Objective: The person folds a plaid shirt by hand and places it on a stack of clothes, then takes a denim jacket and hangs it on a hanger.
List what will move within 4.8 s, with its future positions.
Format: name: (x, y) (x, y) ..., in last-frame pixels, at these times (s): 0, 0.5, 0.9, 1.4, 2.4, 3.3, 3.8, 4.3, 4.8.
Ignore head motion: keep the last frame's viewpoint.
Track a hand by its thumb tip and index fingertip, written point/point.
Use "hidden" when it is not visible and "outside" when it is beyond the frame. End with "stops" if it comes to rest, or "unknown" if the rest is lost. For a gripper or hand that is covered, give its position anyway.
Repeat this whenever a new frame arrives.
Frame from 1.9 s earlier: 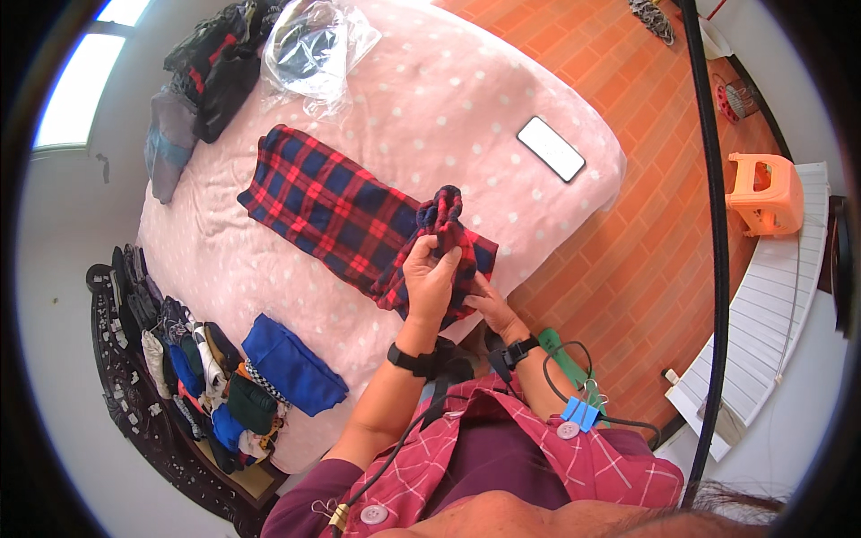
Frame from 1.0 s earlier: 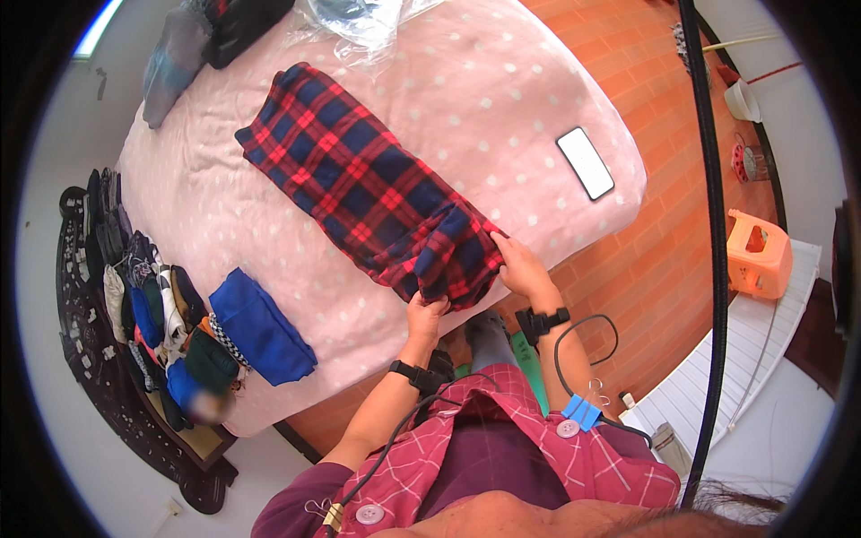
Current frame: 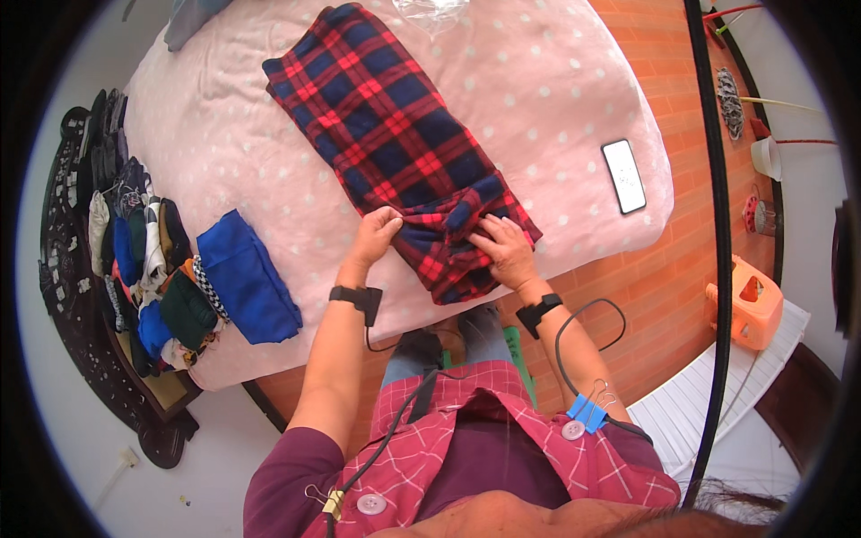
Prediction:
red and navy plaid shirt: (400, 156) (400, 153) (397, 150) (402, 157) (412, 177) (414, 168) (407, 169) (411, 159) (405, 155)
left hand: (400, 221)/(400, 226) (405, 221)/(398, 229) (439, 258)/(446, 232) (435, 247)/(408, 214) (329, 294)/(341, 287) (298, 335)/(304, 338) (443, 238)/(445, 197) (443, 206)/(434, 200) (460, 218)/(446, 204)
right hand: (489, 250)/(472, 235) (478, 262)/(460, 242) (469, 280)/(445, 255) (547, 218)/(539, 212) (532, 208)/(530, 190) (519, 236)/(517, 224) (525, 265)/(530, 243) (522, 243)/(518, 238) (498, 260)/(476, 248)

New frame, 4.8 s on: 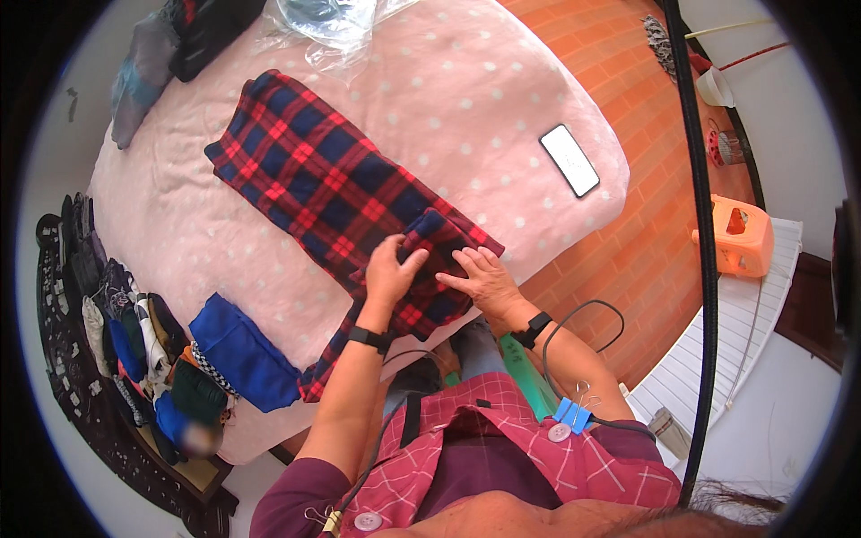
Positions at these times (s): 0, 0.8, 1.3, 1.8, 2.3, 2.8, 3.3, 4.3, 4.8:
red and navy plaid shirt: (352, 206) (345, 209) (303, 209) (289, 192) (303, 185) (289, 198) (286, 189) (334, 204) (397, 276)
left hand: (419, 251)/(403, 241) (411, 288)/(407, 261) (303, 272)/(329, 262) (248, 351)/(256, 335) (334, 325)/(347, 324) (237, 379)/(246, 373) (258, 332)/(234, 337) (329, 312)/(327, 307) (341, 352)/(331, 353)
right hand: (466, 281)/(442, 275) (470, 274)/(452, 261) (396, 232)/(392, 217) (295, 143)/(295, 134) (319, 228)/(293, 204) (315, 209)/(300, 177) (314, 207)/(299, 174) (376, 217)/(384, 205) (453, 315)/(463, 295)

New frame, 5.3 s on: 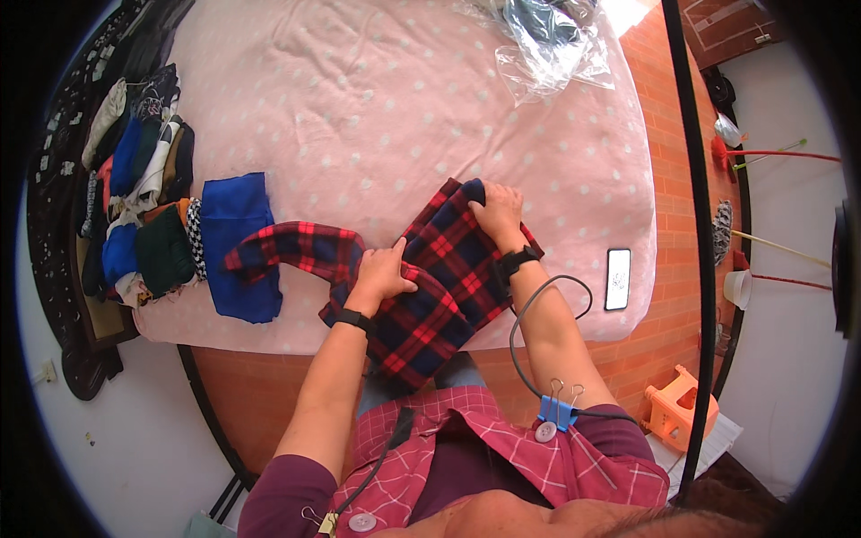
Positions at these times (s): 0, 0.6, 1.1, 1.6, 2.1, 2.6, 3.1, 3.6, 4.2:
red and navy plaid shirt: (422, 282) (422, 283) (417, 282) (406, 306) (400, 309) (388, 316) (392, 317) (391, 320) (385, 311)
left hand: (413, 286)/(402, 241) (399, 278)/(392, 252) (428, 344)/(424, 297) (412, 351)/(412, 323) (382, 339)/(386, 318) (344, 295)/(356, 287) (354, 307)/(355, 298) (352, 314)/(327, 300) (368, 311)/(352, 292)
right hand: (473, 202)/(484, 183) (457, 202)/(480, 173) (479, 238)/(481, 224) (404, 348)/(396, 329) (383, 358)/(389, 317) (368, 360)/(371, 317) (370, 359)/(368, 319) (371, 362)/(366, 340) (319, 236)/(327, 224)

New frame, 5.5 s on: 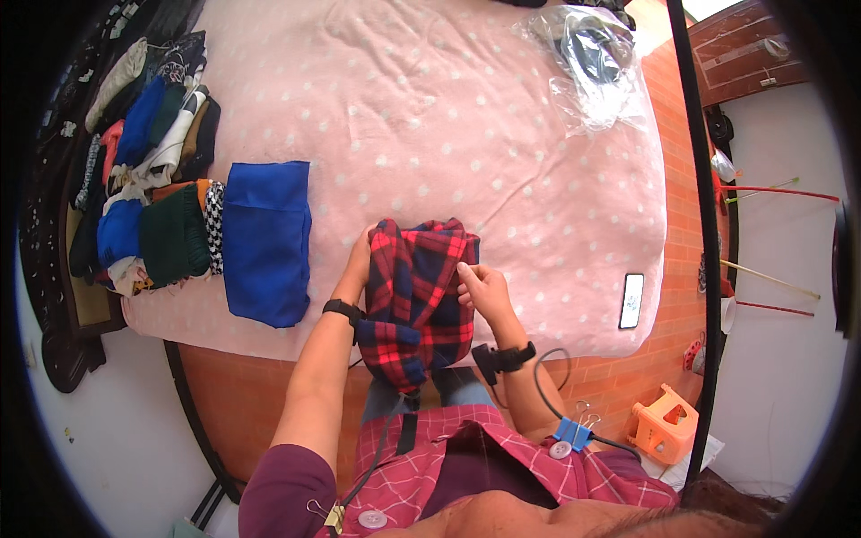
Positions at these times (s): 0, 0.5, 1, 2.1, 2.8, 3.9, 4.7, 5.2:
left hand: (388, 238)/(388, 225) (394, 243)/(382, 222) (384, 234)/(408, 218) (361, 244)/(364, 249) (373, 235)/(364, 230) (378, 331)/(415, 327) (438, 398)/(441, 387) (398, 412)/(400, 422)
right hand: (457, 269)/(456, 283) (473, 234)/(470, 248) (464, 240)/(466, 249) (448, 247)/(440, 247) (473, 261)/(467, 257) (436, 338)/(436, 338) (450, 371)/(447, 369) (459, 362)/(451, 371)

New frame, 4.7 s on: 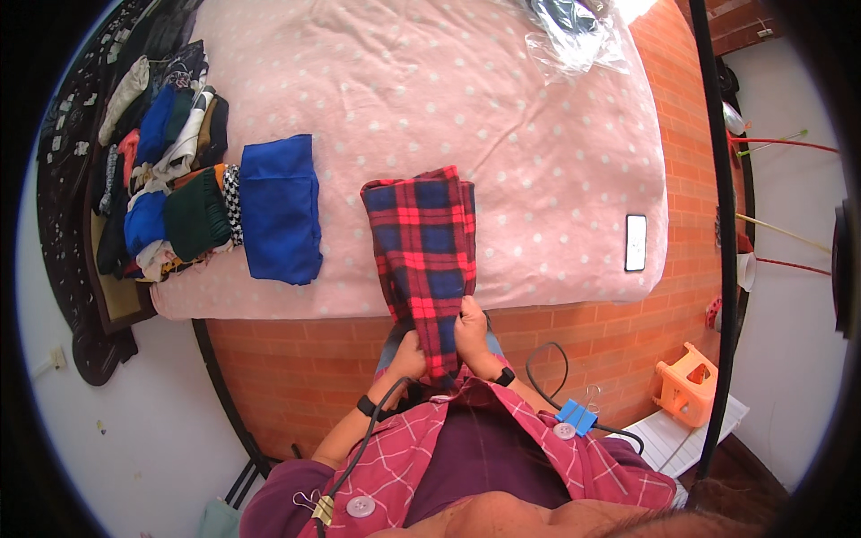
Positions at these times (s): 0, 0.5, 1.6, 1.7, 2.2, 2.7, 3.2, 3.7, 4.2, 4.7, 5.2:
red and navy plaid shirt: (424, 256) (423, 257) (423, 260) (422, 259) (423, 244) (423, 242) (473, 248) (473, 246) (480, 247) (476, 244) (488, 242)
left hand: (441, 338)/(444, 327) (406, 354)/(408, 365) (409, 362)/(416, 344) (407, 361)/(415, 345) (391, 312)/(388, 306) (398, 236)/(394, 226) (455, 285)/(477, 286) (401, 283)/(378, 269) (396, 256)/(381, 251) (428, 255)/(434, 246) (449, 262)/(459, 254)
right hand: (452, 311)/(449, 309) (463, 304)/(456, 314) (441, 359)/(442, 331) (443, 352)/(440, 339) (446, 303)/(458, 298) (442, 286)/(439, 280) (489, 272)/(488, 262) (464, 248)/(469, 240) (447, 252)/(461, 238) (458, 244)/(459, 250) (451, 253)/(456, 256)

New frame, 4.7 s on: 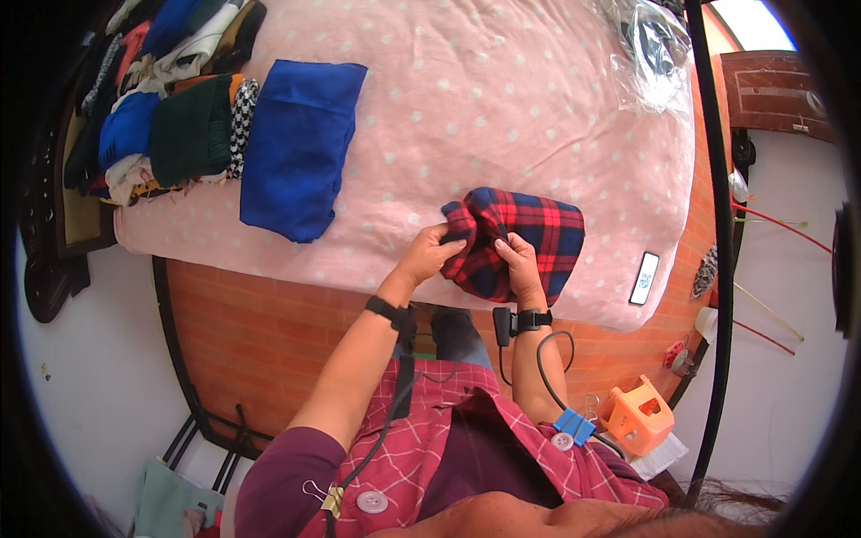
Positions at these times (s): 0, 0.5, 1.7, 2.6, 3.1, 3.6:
left hand: (463, 243)/(470, 234) (477, 255)/(489, 249) (503, 256)/(503, 258) (512, 273)/(515, 274) (501, 249)/(507, 247) (494, 196)/(505, 202)
right hand: (496, 240)/(496, 246) (494, 249)/(496, 253) (492, 250)/(496, 253) (503, 253)/(504, 257) (517, 240)/(514, 241) (481, 247)/(482, 242)

